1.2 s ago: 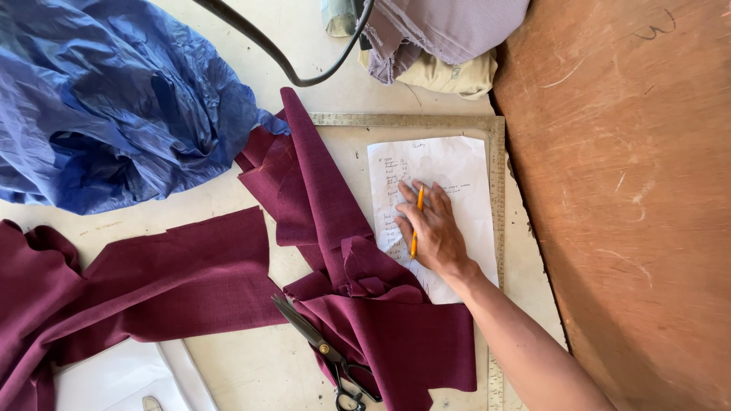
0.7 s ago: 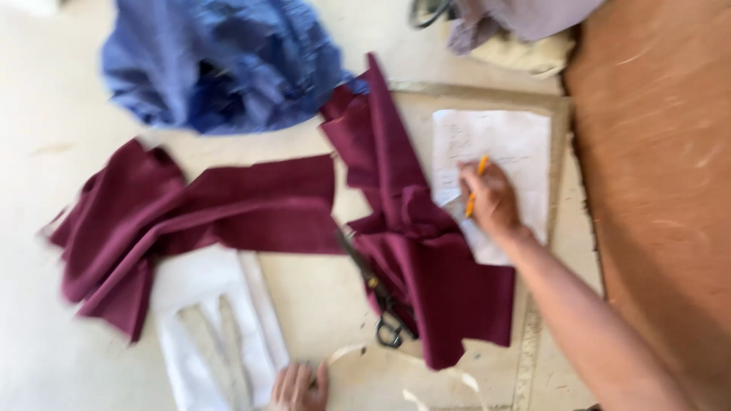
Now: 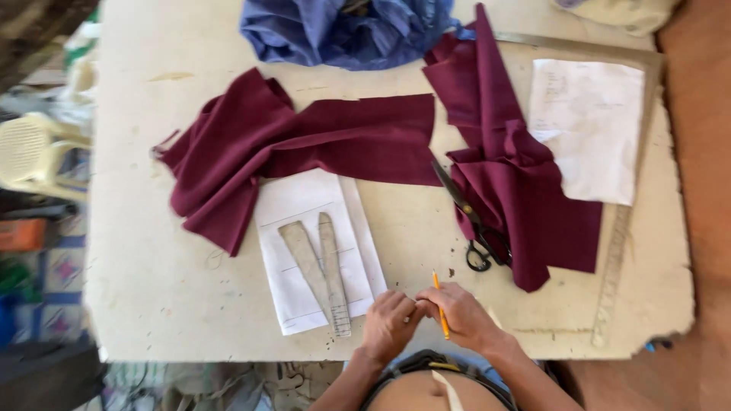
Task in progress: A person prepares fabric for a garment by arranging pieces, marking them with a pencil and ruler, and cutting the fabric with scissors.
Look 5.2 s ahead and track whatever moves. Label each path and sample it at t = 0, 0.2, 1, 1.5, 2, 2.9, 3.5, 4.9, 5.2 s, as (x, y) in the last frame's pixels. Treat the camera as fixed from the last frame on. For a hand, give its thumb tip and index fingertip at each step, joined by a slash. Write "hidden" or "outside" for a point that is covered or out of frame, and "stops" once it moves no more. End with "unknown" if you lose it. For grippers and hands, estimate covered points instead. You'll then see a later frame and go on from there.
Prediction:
yellow pencil: (441, 306) (436, 311) (460, 310) (483, 155) (606, 90) (503, 103) (671, 146) (549, 341) (521, 311)
white measuring tape: (420, 301) (408, 308) (423, 303) (473, 280) (473, 280) (473, 280) (473, 280) (473, 280) (494, 297)
maroon fabric piece with curved edge: (493, 91) (493, 91) (493, 91) (490, 90) (523, 94) (607, 101) stops
maroon fabric piece with chalk marks: (453, 82) (453, 82) (453, 82) (453, 82) (453, 82) (482, 77) (552, 134) (507, 180) (507, 180)
left hand: (426, 301)/(409, 317) (406, 305)/(394, 306) (413, 293)/(408, 286) (359, 270)/(336, 244) (360, 269)/(332, 243) (358, 269)/(333, 246) (401, 243)/(382, 219) (446, 316)/(438, 313) (461, 319)/(456, 311)
right hand: (423, 304)/(418, 300) (412, 309)/(415, 308) (439, 305)/(446, 313) (468, 150)/(470, 146) (596, 78)/(595, 88) (494, 110)/(493, 101) (650, 146)/(658, 133) (528, 350)/(539, 347) (500, 307)/(506, 305)

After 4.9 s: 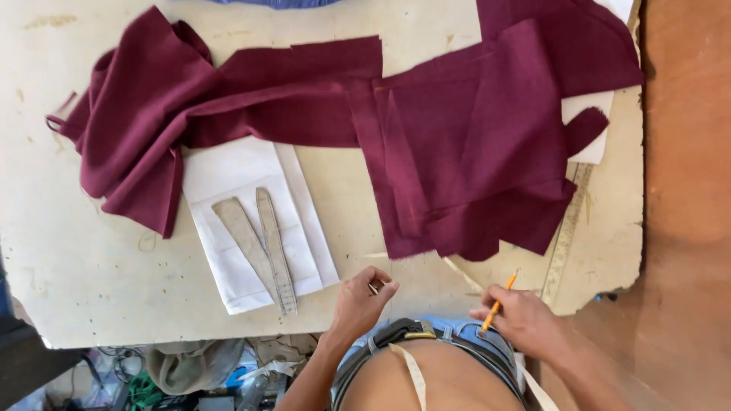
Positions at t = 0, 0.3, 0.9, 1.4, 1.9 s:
yellow pencil: (497, 304) (473, 273) (466, 183) (455, 191) (426, 172)
white measuring tape: (459, 272) (446, 261) (413, 177) (411, 184) (395, 167)
left hand: (394, 285)/(387, 282) (409, 289)/(405, 279) (384, 207)/(385, 178) (380, 201)/(385, 197) (380, 175)/(381, 162)
right hand: (475, 314)/(487, 309) (452, 270)/(458, 268) (451, 190)/(450, 190) (426, 193)/(434, 172) (411, 177)/(407, 171)

